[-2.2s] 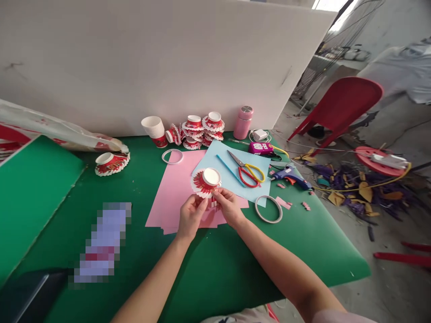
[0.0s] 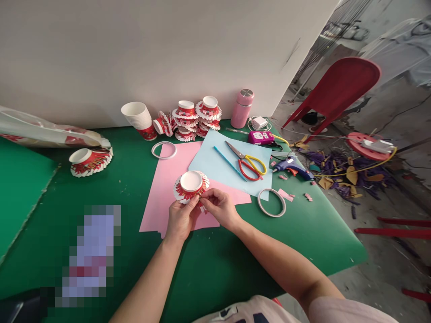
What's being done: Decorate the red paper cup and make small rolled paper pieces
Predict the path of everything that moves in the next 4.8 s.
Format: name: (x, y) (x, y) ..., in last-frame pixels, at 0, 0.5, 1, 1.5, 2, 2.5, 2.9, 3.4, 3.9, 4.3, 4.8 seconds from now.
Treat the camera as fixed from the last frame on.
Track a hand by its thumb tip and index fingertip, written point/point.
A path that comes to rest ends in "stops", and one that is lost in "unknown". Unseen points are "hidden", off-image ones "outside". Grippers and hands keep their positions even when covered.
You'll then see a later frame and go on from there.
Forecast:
red and white woven paper cup: (191, 187) (192, 188) (192, 188) (181, 188) (180, 189) (185, 189) (190, 190) (191, 190) (191, 191) (193, 191) (197, 186)
left hand: (200, 196)/(199, 191) (200, 196)/(198, 190) (200, 198)/(199, 193) (191, 194)/(186, 190) (191, 195)/(187, 193) (195, 196)/(192, 194) (198, 198)/(196, 193) (199, 199)/(198, 192) (200, 199)/(199, 192) (201, 200)/(200, 193) (205, 201)/(205, 195)
right hand: (200, 199)/(201, 199) (199, 202)/(201, 201) (198, 203)/(202, 202) (199, 208)/(197, 201) (193, 211)/(191, 206) (199, 204)/(196, 203) (202, 198)/(200, 199) (200, 197)/(203, 200) (200, 197)/(203, 202) (202, 197)/(203, 202) (206, 193)/(207, 200)

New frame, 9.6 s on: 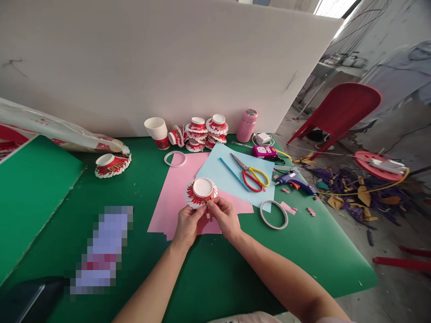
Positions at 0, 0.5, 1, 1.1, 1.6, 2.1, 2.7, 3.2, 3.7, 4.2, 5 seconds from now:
red and white woven paper cup: (202, 192) (194, 189) (192, 190) (193, 190) (194, 191) (195, 192) (191, 190) (191, 190) (192, 191) (195, 192) (200, 192)
left hand: (207, 204)/(206, 200) (200, 199)/(200, 189) (197, 198)/(197, 191) (197, 198)/(196, 191) (202, 201)/(200, 195) (203, 202)/(200, 195) (196, 199)/(195, 195) (197, 199)/(196, 195) (198, 200)/(196, 197) stops
right hand: (209, 200)/(209, 208) (216, 200)/(215, 198) (209, 211)/(206, 203) (207, 210)/(205, 203) (212, 202)/(208, 201) (210, 205)/(206, 204) (202, 212)/(198, 210) (204, 211)/(199, 209) (200, 215)/(200, 209) (200, 213)/(199, 209) (204, 211)/(201, 208)

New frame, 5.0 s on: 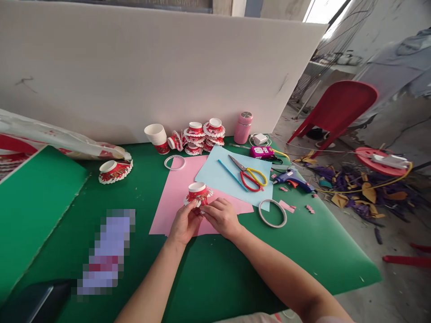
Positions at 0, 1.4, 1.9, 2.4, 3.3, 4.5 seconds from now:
red and white woven paper cup: (198, 193) (189, 193) (191, 195) (192, 195) (195, 196) (200, 195)
left hand: (198, 199)/(198, 198) (196, 201)/(194, 197) (198, 202)/(197, 197) (201, 202)/(200, 198) (203, 205)/(202, 199) (206, 208)/(207, 201)
right hand: (202, 212)/(199, 209) (201, 212)/(197, 207) (202, 210)/(198, 210) (203, 204)/(204, 207) (203, 202)/(207, 206) (205, 204)/(210, 209)

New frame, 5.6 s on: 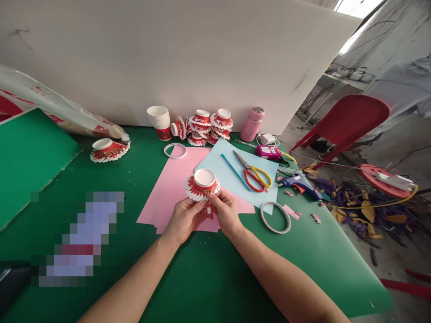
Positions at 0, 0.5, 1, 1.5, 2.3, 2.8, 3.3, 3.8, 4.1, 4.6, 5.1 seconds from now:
red and white woven paper cup: (203, 184) (201, 186) (197, 185) (192, 182) (190, 185) (188, 184) (193, 185) (198, 187) (198, 187) (196, 187) (186, 185)
left hand: (207, 199)/(209, 197) (206, 199)/(206, 195) (203, 198)/(204, 194) (200, 194)/(201, 187) (200, 196)/(199, 188) (198, 195)/(197, 190) (200, 198)/(199, 187) (204, 199)/(204, 188) (204, 198)/(205, 188) (205, 198)/(202, 189) (195, 193)/(193, 185)
right hand: (209, 192)/(211, 200) (207, 195)/(209, 202) (210, 193)/(207, 201) (203, 199)/(206, 192) (211, 195)/(214, 190) (201, 206)/(201, 201) (212, 190)/(209, 197) (212, 190)/(213, 199) (212, 190)/(213, 199) (208, 191)/(210, 198) (206, 207)/(204, 198)

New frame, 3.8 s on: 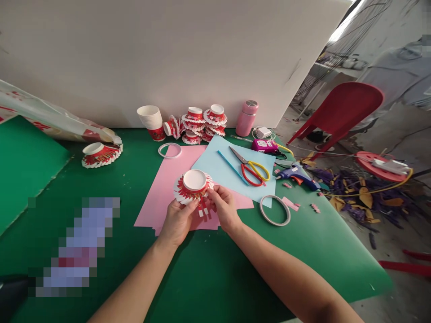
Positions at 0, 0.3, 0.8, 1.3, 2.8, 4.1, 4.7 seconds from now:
red and white woven paper cup: (194, 186) (194, 185) (192, 185) (182, 184) (189, 188) (189, 185) (192, 185)
left hand: (201, 197)/(200, 186) (201, 196)/(201, 186) (201, 196)/(199, 187) (191, 192)/(188, 184) (200, 199)/(198, 190) (200, 198)/(199, 189) (202, 197)/(204, 191)
right hand: (209, 187)/(210, 197) (208, 187)/(211, 197) (205, 189)/(207, 195) (203, 205)/(200, 196) (200, 195)/(204, 198) (204, 191)/(201, 194) (206, 190)/(206, 198)

